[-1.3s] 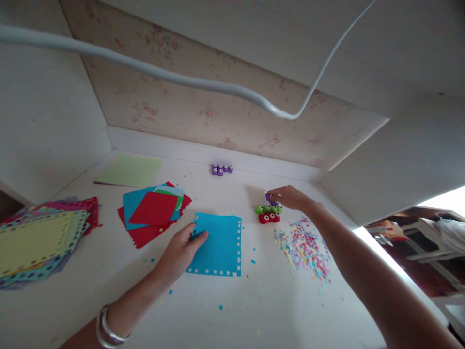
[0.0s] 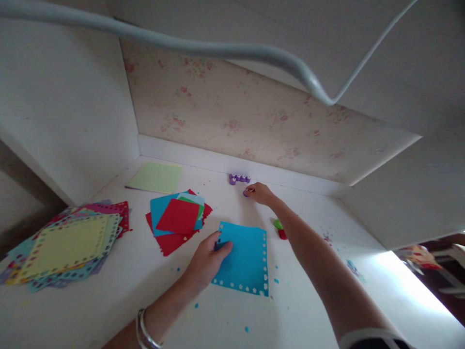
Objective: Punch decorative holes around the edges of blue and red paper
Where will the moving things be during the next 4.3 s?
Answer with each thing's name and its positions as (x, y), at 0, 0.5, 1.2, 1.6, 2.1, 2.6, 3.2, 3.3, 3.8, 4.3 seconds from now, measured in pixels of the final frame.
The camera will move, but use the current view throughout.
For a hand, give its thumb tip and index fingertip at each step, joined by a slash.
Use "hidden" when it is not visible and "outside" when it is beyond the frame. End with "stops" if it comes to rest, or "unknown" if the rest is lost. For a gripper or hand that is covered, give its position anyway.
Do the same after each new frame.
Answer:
blue paper sheet with punched edges: (242, 258) (245, 267) (244, 242) (234, 236) (219, 234) (229, 229) (237, 230) (237, 231) (238, 233) (241, 234)
purple craft punch: (247, 192) (281, 239) (263, 243) (276, 243) (275, 256) (268, 255) (267, 252) (268, 253) (269, 258) (267, 257)
left hand: (235, 241)/(233, 242) (241, 247)/(237, 239) (253, 258)/(247, 252) (233, 250)/(226, 242) (213, 244)/(207, 229) (226, 239)/(220, 247) (235, 242)/(230, 240) (236, 241)/(230, 240) (234, 242)/(229, 246) (236, 244)/(231, 250)
right hand: (243, 192)/(246, 193) (282, 226)/(269, 230) (266, 238)/(257, 239) (281, 241)/(273, 237) (274, 271)/(274, 243) (268, 266)/(263, 246) (264, 260)/(260, 243) (265, 260)/(259, 243) (270, 262)/(260, 247) (266, 264)/(259, 248)

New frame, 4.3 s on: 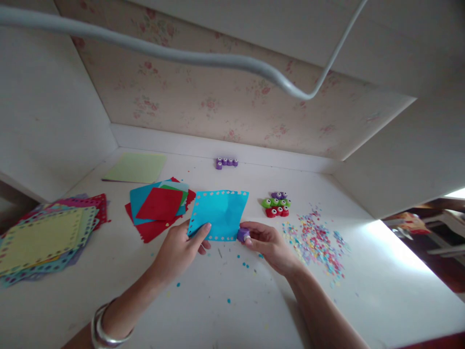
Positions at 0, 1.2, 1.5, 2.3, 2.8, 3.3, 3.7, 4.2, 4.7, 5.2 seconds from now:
blue paper sheet with punched edges: (218, 215) (223, 219) (224, 221) (211, 209) (214, 212) (214, 214) (214, 213) (215, 215) (212, 212) (208, 208)
purple craft punch: (243, 235) (240, 240) (242, 238) (253, 224) (277, 187) (268, 194) stops
purple craft punch: (219, 166) (219, 166) (219, 166) (219, 166) (219, 166) (219, 166) (219, 166) (216, 166) (218, 171) (242, 196)
left hand: (212, 224)/(209, 231) (216, 230)/(212, 239) (217, 230)/(213, 241) (208, 219)/(205, 223) (210, 222)/(208, 223) (210, 222)/(208, 229) (209, 221)/(207, 228) (208, 222)/(207, 232) (205, 219)/(205, 228) (203, 217)/(202, 223)
right hand: (244, 241)/(239, 227) (240, 247)/(237, 238) (239, 245)/(238, 243) (256, 230)/(251, 217) (280, 187)/(275, 183) (271, 195)/(264, 195) (255, 179)/(249, 177) (219, 168)/(218, 164) (218, 171)/(220, 168) (248, 193)/(245, 188)

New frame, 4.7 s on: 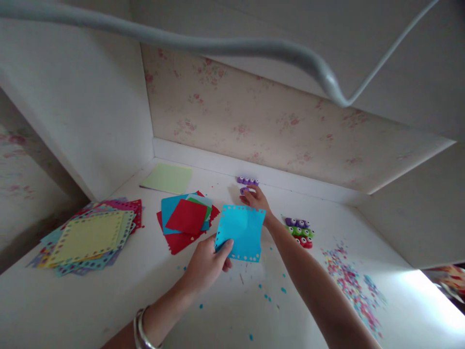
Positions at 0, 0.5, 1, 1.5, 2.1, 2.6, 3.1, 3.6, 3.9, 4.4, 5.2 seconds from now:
blue paper sheet with punched edges: (240, 233) (235, 228) (230, 232) (236, 237) stops
purple craft punch: (244, 191) (274, 222) (279, 229) (259, 254) (256, 259) (255, 260) (252, 260) (255, 260) (253, 260) (256, 258) (259, 259)
left hand: (235, 239)/(231, 248) (232, 236)/(228, 242) (228, 240)/(220, 239) (254, 260)/(253, 248) (254, 263)/(251, 252) (258, 262)/(252, 255) (254, 264)/(250, 254) (255, 262)/(254, 256) (251, 262)/(252, 257) (252, 263)/(253, 248) (251, 258)/(250, 246)
right hand: (243, 191)/(244, 187) (275, 218)/(271, 212) (278, 223)/(269, 220) (261, 250)/(246, 251) (258, 255)/(246, 268) (257, 250)/(246, 268) (256, 253)/(246, 269) (258, 253)/(247, 268) (255, 257)/(243, 267) (259, 253)/(247, 255) (250, 265)/(251, 250)

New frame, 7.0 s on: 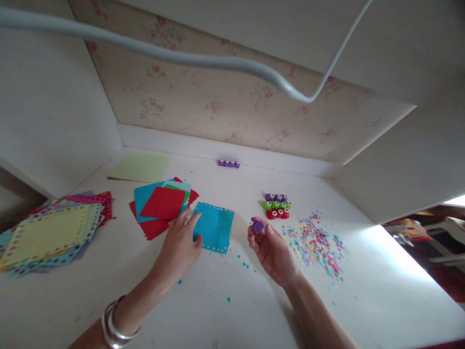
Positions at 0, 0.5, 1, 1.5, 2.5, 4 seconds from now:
blue paper sheet with punched edges: (212, 228) (213, 233) (215, 217) (223, 226) (223, 231) (222, 226)
purple craft punch: (259, 227) (263, 234) (257, 235) (254, 242) (250, 245) (248, 245)
left hand: (198, 230)/(199, 213) (201, 235)/(199, 212) (211, 221)/(205, 223) (218, 229)/(215, 223) (219, 233)/(215, 230) (219, 231)/(215, 225)
right hand: (266, 225)/(254, 219) (269, 231)/(256, 226) (261, 233)/(251, 228) (258, 240)/(243, 234) (252, 239)/(241, 243) (251, 244)/(239, 241)

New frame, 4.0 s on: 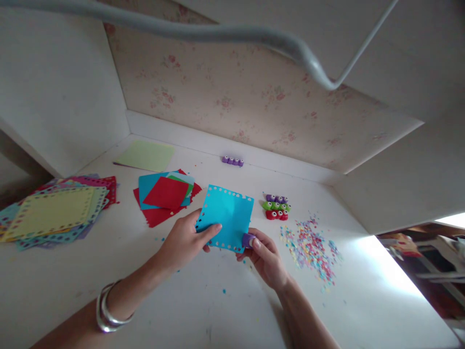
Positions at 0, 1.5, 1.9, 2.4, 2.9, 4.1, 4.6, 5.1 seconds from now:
right hand: (252, 239)/(240, 236) (249, 241)/(239, 239) (247, 242)/(238, 238) (243, 247)/(239, 245) (243, 247)/(240, 249) (242, 247)/(238, 246) (240, 249)/(239, 250) (235, 253)/(234, 235)

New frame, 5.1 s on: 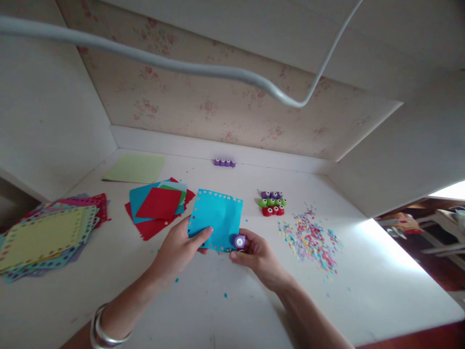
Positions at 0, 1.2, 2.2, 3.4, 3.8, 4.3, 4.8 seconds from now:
purple craft punch: (239, 241) (233, 242) (229, 236) (246, 228) (249, 226) (261, 209) (259, 193)
left hand: (215, 225)/(210, 217) (224, 252)/(230, 244) (233, 260)/(236, 251) (232, 258)/(235, 244) (221, 242)/(222, 231) (210, 234)/(207, 219) (207, 231)/(204, 218)
right hand: (230, 256)/(228, 238) (239, 246)/(233, 236) (231, 237)/(228, 242) (248, 232)/(243, 226) (250, 229)/(247, 219) (264, 215)/(263, 206) (264, 193)/(257, 195)

